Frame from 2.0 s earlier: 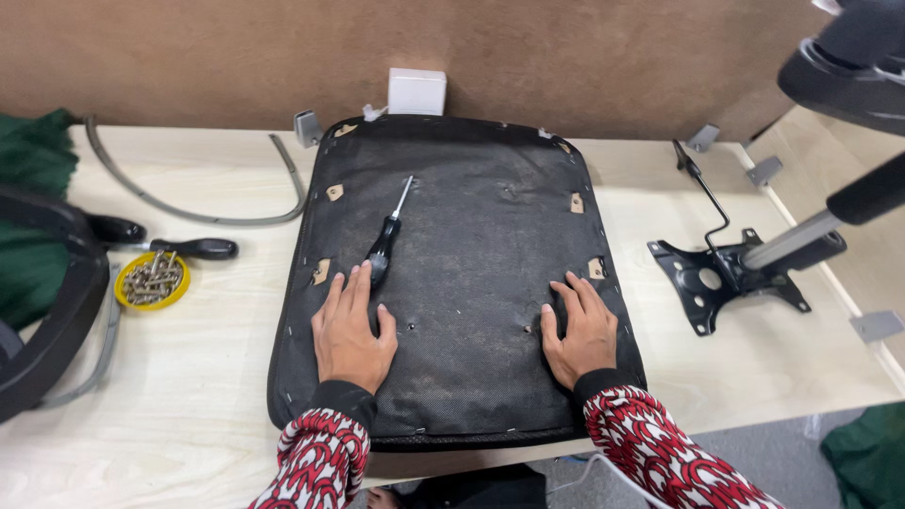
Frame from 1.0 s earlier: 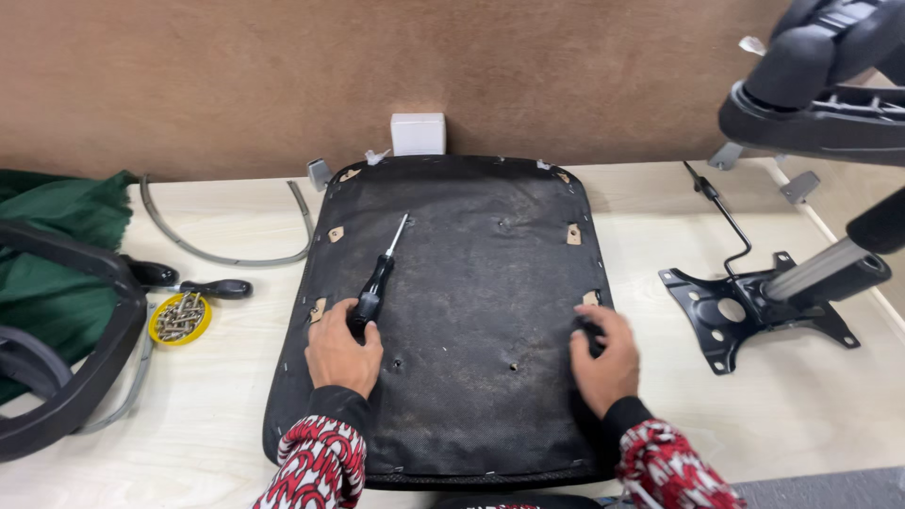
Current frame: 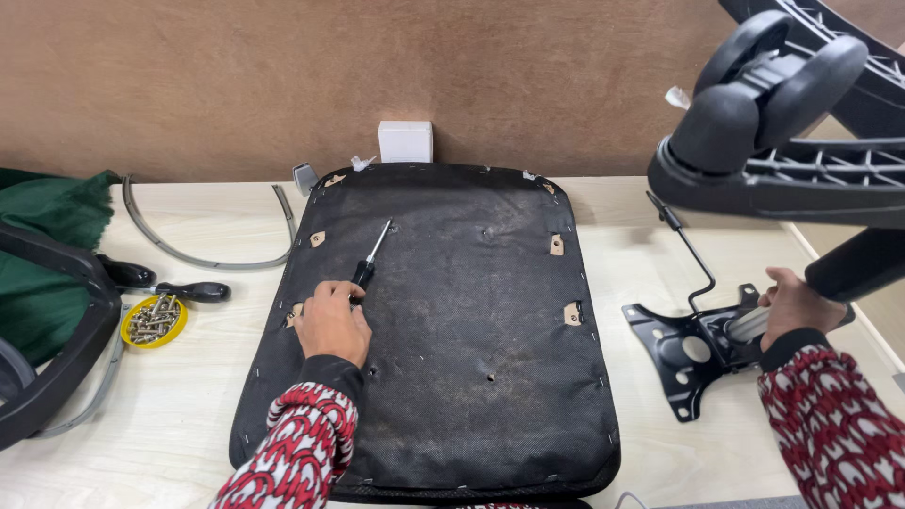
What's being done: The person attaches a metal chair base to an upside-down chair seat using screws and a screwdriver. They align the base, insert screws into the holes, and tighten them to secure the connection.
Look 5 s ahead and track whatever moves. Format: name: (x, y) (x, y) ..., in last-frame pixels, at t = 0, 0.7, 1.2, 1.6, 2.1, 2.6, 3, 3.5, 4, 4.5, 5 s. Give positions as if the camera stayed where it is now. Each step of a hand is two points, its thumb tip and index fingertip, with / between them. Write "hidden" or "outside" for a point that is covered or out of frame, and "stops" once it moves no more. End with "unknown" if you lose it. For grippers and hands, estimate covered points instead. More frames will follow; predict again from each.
black chair base with column and mounting plate: (745, 328) (732, 342) (734, 304) (639, 306) (556, 292) (504, 279) (477, 319) (465, 322) (452, 328) (447, 287) (415, 292)
left hand: (361, 312)/(359, 294) (499, 332)/(494, 317) (626, 320)/(588, 310) (549, 329)/(553, 315) (488, 345)/(480, 347) (438, 345)/(423, 355) (438, 390)/(414, 341) (415, 395)/(398, 331) (412, 393)/(412, 350) (408, 401)/(399, 373) (385, 400)/(382, 382)
right hand: (775, 269)/(792, 279) (784, 278)/(803, 287) (819, 213)/(829, 225) (704, 213)/(723, 232) (584, 198)/(604, 219) (510, 187)/(531, 203) (506, 222)/(522, 233) (500, 216)/(518, 218) (485, 189)/(507, 176) (471, 183)/(494, 149) (419, 192)/(435, 145)

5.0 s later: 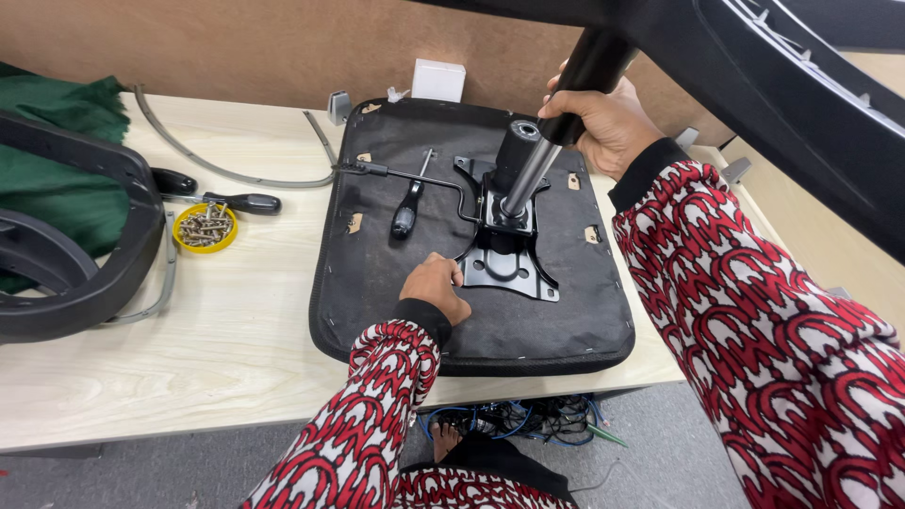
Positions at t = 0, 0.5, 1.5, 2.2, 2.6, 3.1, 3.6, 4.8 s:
left hand: (454, 306)/(453, 290) (448, 310)/(448, 292) (461, 291)/(446, 275) (448, 283)/(437, 270) (441, 274)/(434, 272) (435, 278)/(431, 273) (441, 280)/(429, 273) (440, 280)/(422, 278)
right hand: (547, 108)/(563, 69) (535, 104)/(550, 65) (517, 108)/(539, 96) (550, 202)/(556, 163) (548, 280)/(548, 264) (548, 287)/(548, 268) (548, 292)/(556, 270) (547, 289)/(559, 279)

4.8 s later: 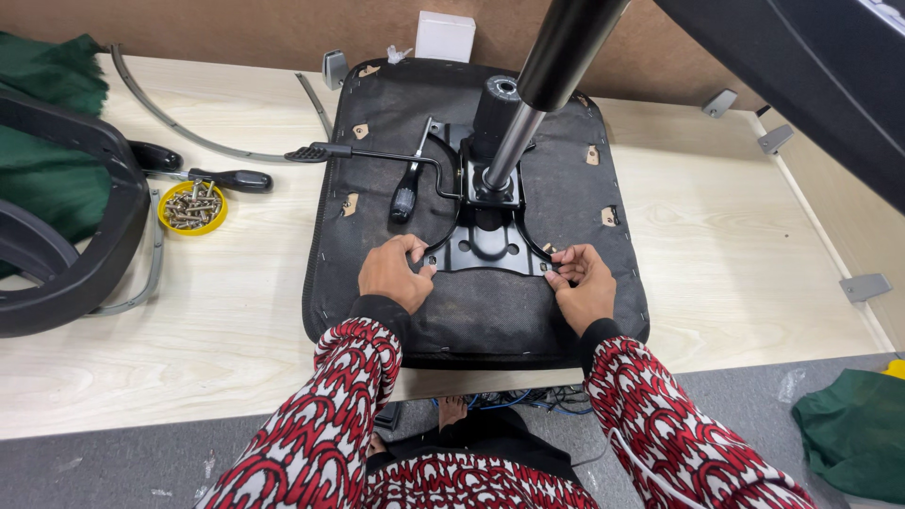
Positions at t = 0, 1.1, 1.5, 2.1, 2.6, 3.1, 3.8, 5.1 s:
left hand: (431, 266)/(412, 266) (426, 249)/(412, 261) (424, 251)/(417, 262) (422, 248)/(419, 252) (420, 258)/(421, 250) (415, 258)/(420, 256) (207, 291)/(201, 270) (186, 271)/(183, 251)
right hand: (548, 272)/(561, 262) (551, 258)/(563, 251) (549, 257)/(562, 253) (548, 252)/(561, 257) (549, 252)/(567, 264) (547, 255)/(562, 253) (275, 264)/(257, 248) (241, 252)/(236, 241)

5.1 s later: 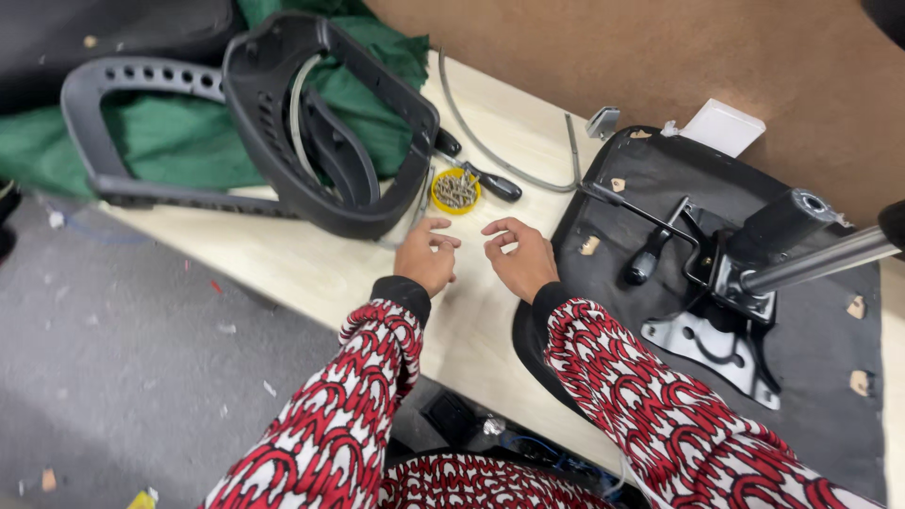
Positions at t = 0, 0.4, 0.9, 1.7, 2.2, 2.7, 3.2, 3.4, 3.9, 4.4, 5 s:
handful of metal screws: hidden hidden hidden hidden hidden (422, 151) (416, 162) (418, 165) (420, 169) (425, 175) (429, 174)
left hand: (445, 243)/(447, 225) (436, 166)/(451, 176) (423, 145)/(441, 165) (433, 142)/(450, 153) (410, 132)/(433, 146) (404, 118)/(441, 124) (407, 127)/(439, 126) (408, 124)/(446, 133) (407, 120)/(448, 141) (414, 127)/(452, 150) (414, 140)/(452, 139)
right hand: (492, 248)/(489, 237) (465, 185)/(471, 184) (456, 194)/(468, 183) (472, 187)/(476, 185) (460, 182)/(464, 179) (425, 153)/(431, 143) (506, 187)/(510, 184) (500, 196)/(504, 188) (476, 203)/(494, 199) (495, 168)/(499, 171) (490, 199)/(493, 200)

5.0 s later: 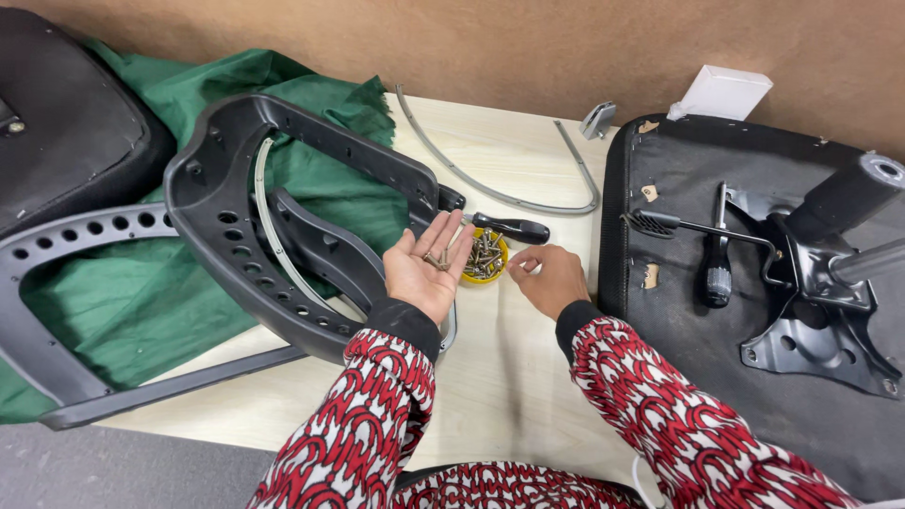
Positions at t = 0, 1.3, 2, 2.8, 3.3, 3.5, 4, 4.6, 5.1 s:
single metal screw: hidden hidden hidden hidden (493, 265) (515, 283) (744, 347) (760, 356) (767, 372)
left hand: (407, 230)/(448, 214) (409, 232)/(441, 217) (406, 231)/(440, 218) (432, 237)/(460, 226) (482, 265)/(486, 258) (502, 282)/(504, 272) (564, 342)/(569, 347) (653, 358)/(660, 363) (725, 359)/(731, 366)
right hand: (510, 266)/(512, 262) (487, 259)/(488, 250) (468, 255)/(480, 254) (502, 227)/(499, 238) (494, 273)/(491, 271) (509, 298)/(509, 281) (743, 362)/(756, 345) (761, 364)/(765, 354) (775, 379)/(775, 367)

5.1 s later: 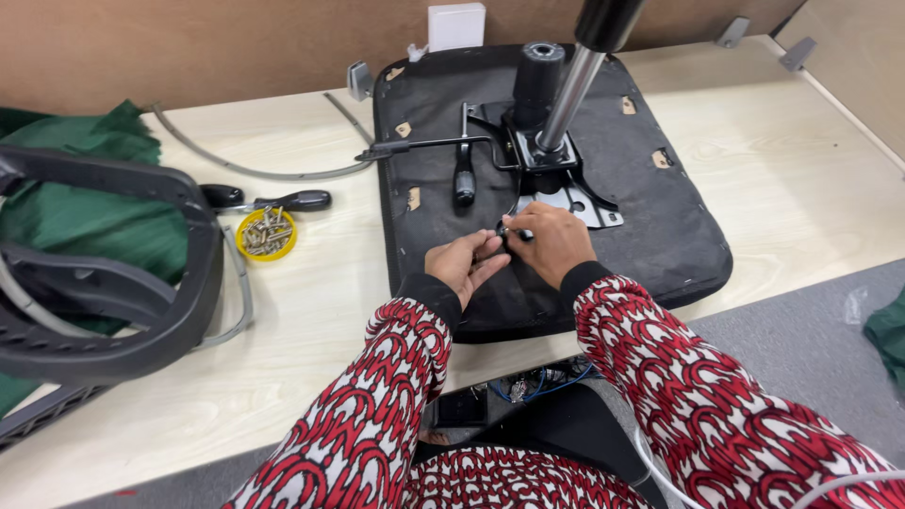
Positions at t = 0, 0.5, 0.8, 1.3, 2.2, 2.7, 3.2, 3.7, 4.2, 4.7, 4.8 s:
single metal screw: (502, 229) (507, 219) (510, 224) (514, 222) (513, 224) (510, 227) (515, 225) stops
left hand: (480, 233)/(490, 238) (489, 237)/(485, 245) (492, 235)/(492, 246) (513, 215)/(508, 228) (513, 220)/(508, 224) (508, 227)/(507, 225) (515, 224)/(511, 222) (522, 225)/(514, 224) (520, 228)/(522, 220) (524, 232)/(510, 223) (518, 232)/(515, 222)
right hand: (508, 232)/(506, 223) (511, 234)/(507, 217) (512, 232)/(516, 219) (515, 237)/(518, 229) (554, 223)/(545, 218) (548, 225)/(543, 221) (547, 227)/(542, 223) (544, 228)/(540, 225) stops

